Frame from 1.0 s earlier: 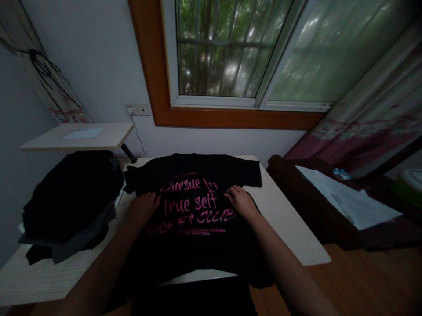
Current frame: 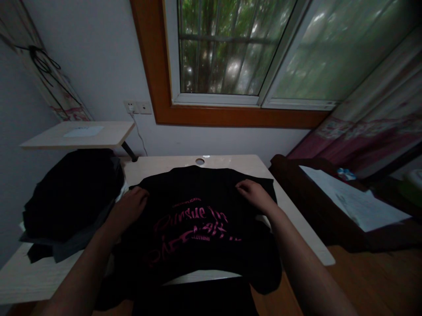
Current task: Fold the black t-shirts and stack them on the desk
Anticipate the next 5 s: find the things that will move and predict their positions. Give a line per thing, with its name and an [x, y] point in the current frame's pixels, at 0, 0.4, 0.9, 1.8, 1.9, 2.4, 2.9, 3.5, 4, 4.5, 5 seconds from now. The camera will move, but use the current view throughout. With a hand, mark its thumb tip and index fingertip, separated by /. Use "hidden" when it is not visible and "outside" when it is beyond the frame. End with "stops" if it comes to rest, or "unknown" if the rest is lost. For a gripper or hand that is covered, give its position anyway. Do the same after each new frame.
left hand: [146, 199]/[150, 199] [148, 182]/[147, 178] [147, 184]/[143, 183] [178, 179]/[175, 174] [180, 180]/[175, 172] [167, 176]/[163, 168] [166, 176]/[163, 169] [169, 182]/[168, 174] [175, 185]/[174, 176] [167, 182]/[166, 174] [166, 180]/[165, 174]
right hand: [238, 189]/[234, 189] [226, 179]/[223, 176] [229, 175]/[228, 175] [200, 179]/[200, 170] [196, 181]/[197, 172] [220, 174]/[221, 167] [223, 175]/[223, 168] [218, 177]/[218, 172] [209, 183]/[208, 176] [253, 179]/[254, 179] [259, 177]/[262, 174]

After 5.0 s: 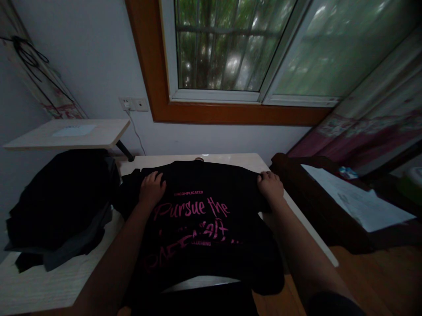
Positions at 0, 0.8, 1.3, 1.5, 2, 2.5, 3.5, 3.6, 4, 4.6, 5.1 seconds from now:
left hand: [164, 181]/[163, 174] [163, 181]/[163, 174] [163, 181]/[162, 173] [164, 181]/[162, 174] [165, 182]/[163, 173] [165, 182]/[163, 173] [188, 187]/[189, 184] [197, 190]/[197, 185] [208, 194]/[206, 194] [205, 199]/[204, 192] [202, 198]/[204, 191]
right hand: [260, 177]/[262, 174] [269, 183]/[276, 183] [277, 181]/[279, 178] [277, 179]/[279, 176] [270, 167]/[271, 160] [224, 193]/[216, 188] [258, 216]/[252, 201] [257, 213]/[252, 203] [259, 209]/[253, 203] [257, 206]/[248, 200] [214, 185]/[216, 175]

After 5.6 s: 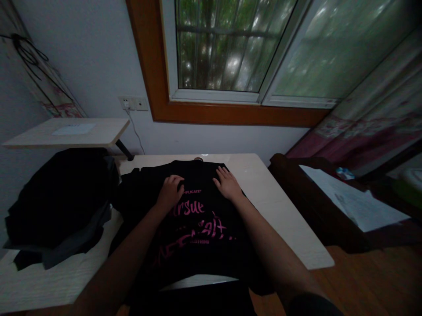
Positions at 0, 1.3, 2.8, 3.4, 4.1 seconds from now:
black t-shirt with pink lettering: [191, 225] [202, 221] stops
left hand: [182, 185]/[184, 181] [143, 182]/[144, 177] [133, 159]/[126, 144] [158, 180]/[163, 175] [149, 208]/[153, 196]
right hand: [214, 179]/[216, 170] [245, 169]/[247, 167] [223, 180]/[221, 177] [223, 180]/[220, 177] [173, 221]/[170, 209]

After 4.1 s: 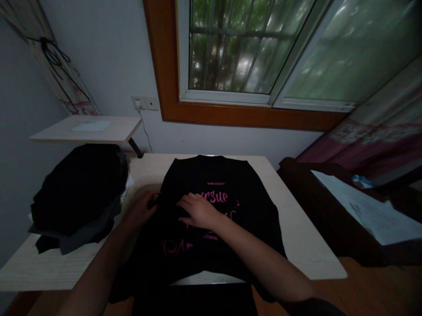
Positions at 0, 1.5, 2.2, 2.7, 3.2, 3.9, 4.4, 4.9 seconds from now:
black t-shirt with pink lettering: [208, 222] [209, 222] [210, 222] [210, 221] [210, 220] [211, 221] [210, 222] [200, 207]
left hand: [157, 204]/[161, 193] [153, 205]/[163, 199] [151, 206]/[162, 196] [150, 206]/[163, 196] [154, 205]/[163, 200] [164, 188]/[166, 180] [163, 190]/[165, 175] [150, 174]/[156, 169]
right hand: [180, 219]/[178, 206] [177, 168]/[174, 157] [182, 165]/[178, 159] [174, 160]/[171, 154] [193, 172]/[188, 165] [252, 185]/[251, 178] [258, 193]/[258, 181] [245, 174]/[241, 169]

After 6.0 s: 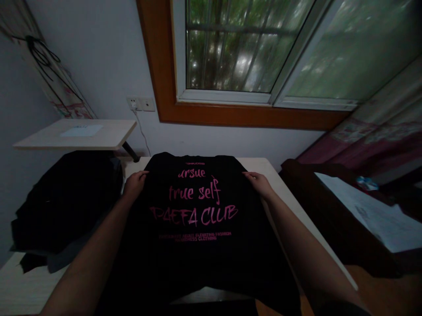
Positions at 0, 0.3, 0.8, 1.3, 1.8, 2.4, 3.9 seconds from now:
black t-shirt with pink lettering: [194, 203] [194, 197] [194, 196] [194, 196] [194, 189] [194, 192] [194, 199]
left hand: [145, 175]/[149, 172] [146, 167]/[150, 165] [145, 178]/[144, 169] [145, 177]/[149, 172] [148, 170]/[149, 165] [144, 209]/[149, 200] [109, 277]/[114, 279]
right hand: [245, 174]/[242, 173] [243, 167]/[240, 166] [245, 175]/[241, 169] [243, 175]/[239, 172] [242, 168]/[240, 163] [253, 198]/[256, 189] [275, 271]/[281, 278]

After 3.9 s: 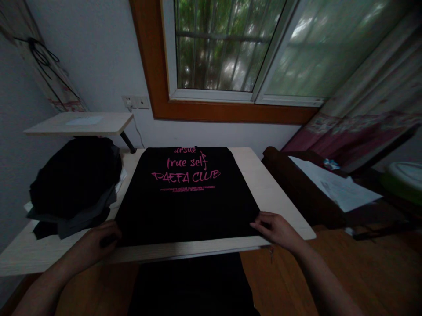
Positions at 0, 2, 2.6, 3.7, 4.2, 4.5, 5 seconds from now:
black t-shirt with pink lettering: [187, 177] [189, 187] stops
left hand: [114, 240]/[119, 243] [128, 216]/[129, 204] [185, 180]/[183, 171] [155, 183]/[154, 173] stops
right hand: [252, 224]/[257, 231] [253, 198]/[253, 187] [198, 177]/[200, 168] [234, 177]/[232, 171] stops

